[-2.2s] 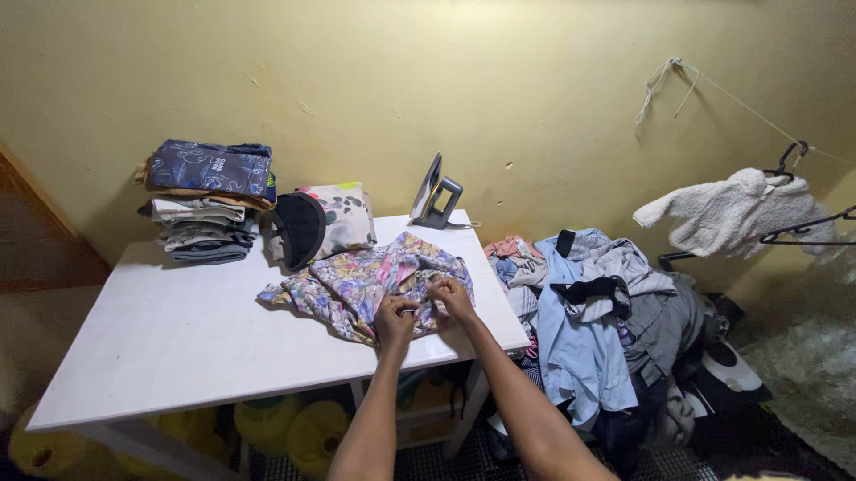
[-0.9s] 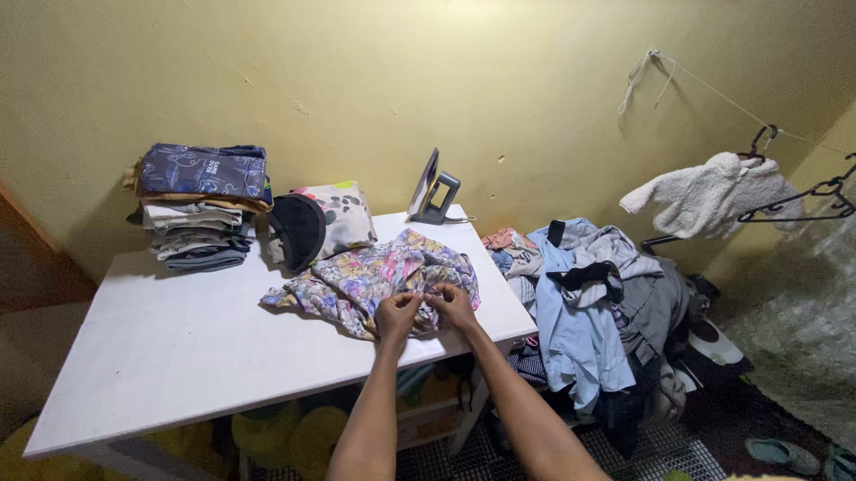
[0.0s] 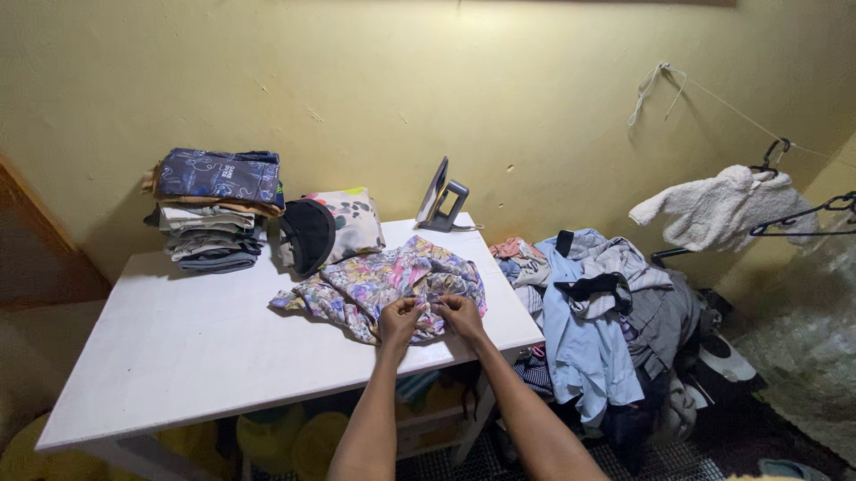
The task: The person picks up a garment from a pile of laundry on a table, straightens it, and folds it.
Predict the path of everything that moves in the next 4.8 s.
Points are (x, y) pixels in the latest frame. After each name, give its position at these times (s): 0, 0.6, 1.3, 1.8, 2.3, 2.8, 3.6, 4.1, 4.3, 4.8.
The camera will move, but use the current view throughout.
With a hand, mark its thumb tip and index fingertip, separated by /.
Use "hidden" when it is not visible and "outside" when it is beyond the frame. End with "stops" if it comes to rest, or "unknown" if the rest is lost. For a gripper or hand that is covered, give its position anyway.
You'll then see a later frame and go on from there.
floral shirt: (384, 289) (383, 287) (383, 289) (387, 289) (386, 290) (387, 290) (424, 290) (449, 284) (459, 264) (470, 269)
left hand: (425, 304)/(422, 301) (424, 306)/(412, 299) (423, 310)/(414, 305) (426, 309)/(415, 304) (424, 312)/(414, 305) (423, 300)/(415, 297) (398, 306)/(374, 283) (440, 237)/(427, 229) (422, 226)/(413, 225) (454, 155)/(452, 173)
right hand: (433, 307)/(432, 305) (433, 304)/(430, 304) (438, 302)/(435, 310) (431, 312)/(433, 309) (434, 310)/(430, 310) (436, 296)/(432, 299) (495, 235)/(497, 234) (467, 206)/(454, 199) (501, 165)/(497, 169) (457, 228)/(458, 207)

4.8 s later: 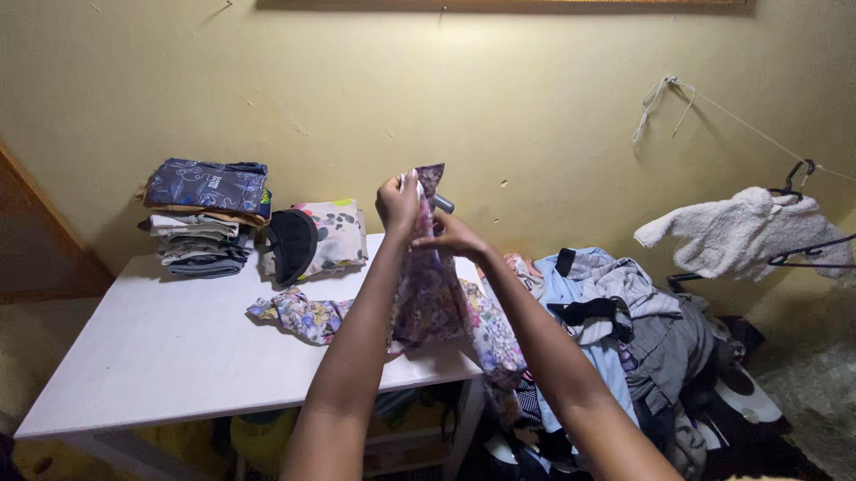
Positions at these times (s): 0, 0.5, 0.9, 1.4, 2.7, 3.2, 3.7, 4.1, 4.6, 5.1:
floral shirt: (428, 287) (447, 241) (409, 289) (407, 292) (417, 342) (420, 307) (399, 304) (377, 299) (394, 343) (390, 329)
left hand: (411, 172)/(411, 191) (352, 163)/(346, 191) (374, 180)/(371, 200) (334, 250)/(307, 245) (396, 224)/(393, 221) (356, 244)/(355, 239) (315, 193)/(309, 201) (236, 176)/(237, 214) (315, 246)/(311, 261) (351, 290)/(327, 291)
right hand: (417, 245)/(424, 224) (516, 145)/(516, 145) (395, 283)/(399, 260) (457, 213)/(452, 224) (405, 250)/(405, 233) (461, 191)/(456, 202) (464, 234)/(467, 223) (503, 206)/(490, 223) (454, 248)/(454, 254) (419, 276)/(439, 273)

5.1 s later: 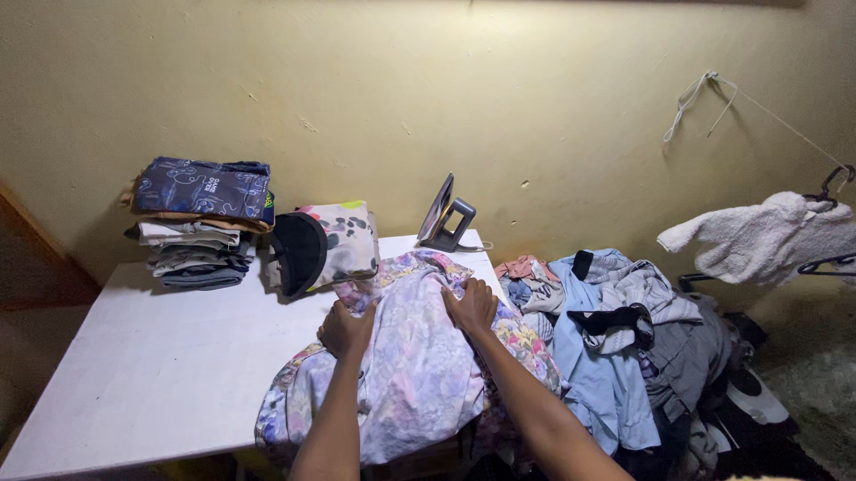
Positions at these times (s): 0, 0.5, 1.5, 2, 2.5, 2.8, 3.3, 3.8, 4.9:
floral shirt: (415, 350) (426, 362) (422, 368) (429, 364) (425, 361) (427, 359) (427, 357) (435, 358) (427, 357)
left hand: (370, 307)/(343, 309) (401, 276)/(397, 275) (389, 351)/(390, 343) (423, 340)/(416, 335) (350, 304)/(354, 315) (385, 307)/(374, 304) (387, 314)/(375, 315) (399, 320)/(392, 318) (377, 257)/(375, 260)
right hand: (444, 291)/(465, 287) (433, 289)/(431, 276) (433, 334)/(435, 332) (437, 316)/(435, 314) (447, 310)/(451, 312) (421, 326)/(426, 321) (433, 314)/(434, 309) (429, 321)/(429, 312) (434, 267)/(429, 271)

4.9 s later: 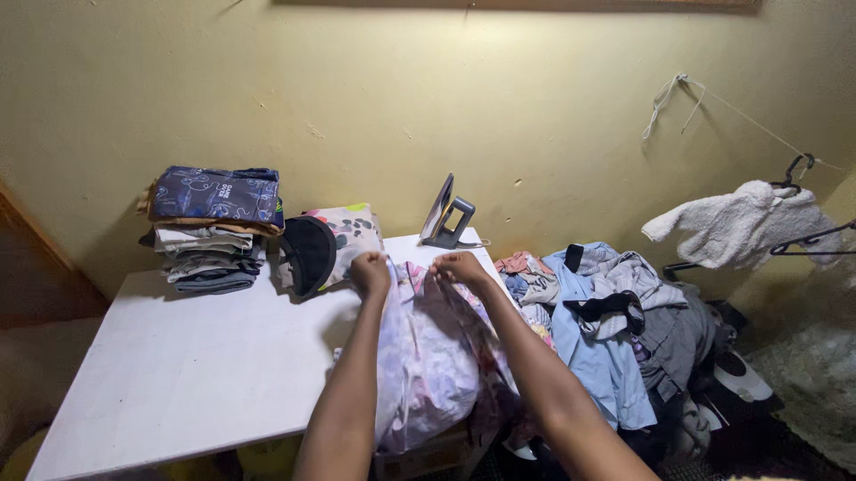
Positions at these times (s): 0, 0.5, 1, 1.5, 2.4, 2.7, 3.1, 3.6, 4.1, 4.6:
floral shirt: (435, 347) (440, 340) (442, 348) (443, 348) (444, 345) (448, 346) stops
left hand: (383, 256)/(381, 259) (404, 294)/(388, 283) (401, 311)/(392, 307) (395, 314)/(391, 318) (400, 305)/(394, 305) (411, 307)/(403, 309) (406, 311)/(400, 309) (411, 307)/(403, 309) (403, 311)/(397, 314) (398, 296)/(396, 297)
right hand: (437, 263)/(433, 266) (441, 276)/(439, 270) (444, 302)/(449, 301) (438, 304)/(445, 319) (442, 304)/(445, 303) (431, 290)/(435, 289) (412, 305)/(415, 310) (412, 296)/(412, 305) (418, 296)/(419, 304) (408, 300)/(408, 307)

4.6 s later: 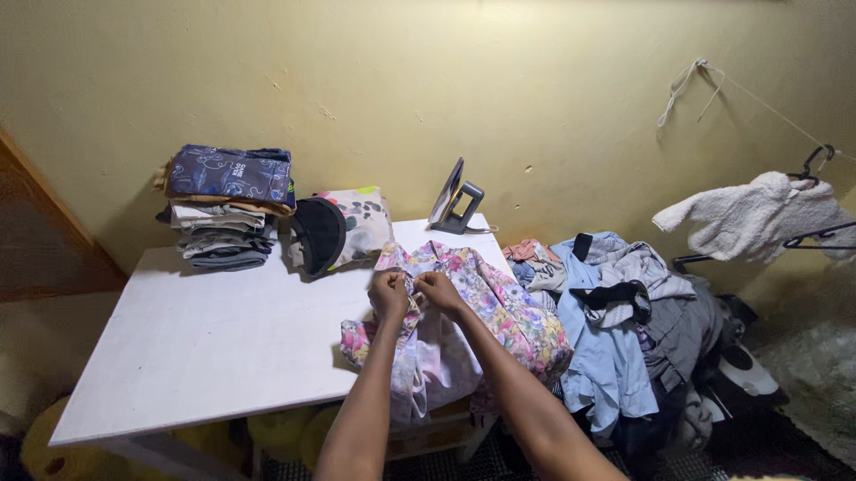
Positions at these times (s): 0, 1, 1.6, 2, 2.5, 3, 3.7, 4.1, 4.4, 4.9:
left hand: (403, 275)/(401, 276) (412, 284)/(407, 285) (408, 287)/(402, 286) (404, 283)/(400, 283) (402, 285)/(399, 285) (404, 282)/(401, 280) (412, 288)/(406, 285) (416, 297)/(413, 297) (416, 284)/(414, 288) (409, 294)/(405, 298)
right hand: (413, 279)/(412, 286) (422, 266)/(421, 271) (421, 270)/(425, 280) (414, 283)/(420, 292) (422, 274)/(420, 278) (410, 290)/(418, 298) (417, 286)/(416, 289) (448, 280)/(441, 275) (461, 279)/(460, 277) (445, 285)/(448, 281)

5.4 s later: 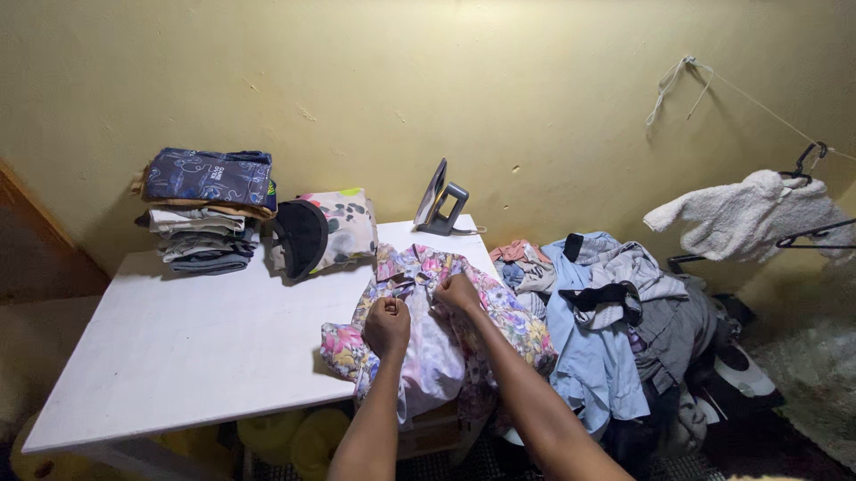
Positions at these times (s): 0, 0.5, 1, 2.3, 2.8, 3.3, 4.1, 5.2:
left hand: (398, 301)/(395, 306) (402, 320)/(401, 307) (413, 303)/(401, 294) (414, 297)/(409, 297) (415, 300)/(411, 298) (416, 297)/(413, 296) (416, 299)/(412, 300) (421, 293)/(424, 294)
right hand: (435, 292)/(443, 297) (437, 294)/(433, 291) (437, 293)/(435, 289) (421, 295)/(423, 292) (422, 297)/(420, 295) (422, 296)/(420, 295) (418, 297)/(420, 295) (428, 285)/(430, 283)

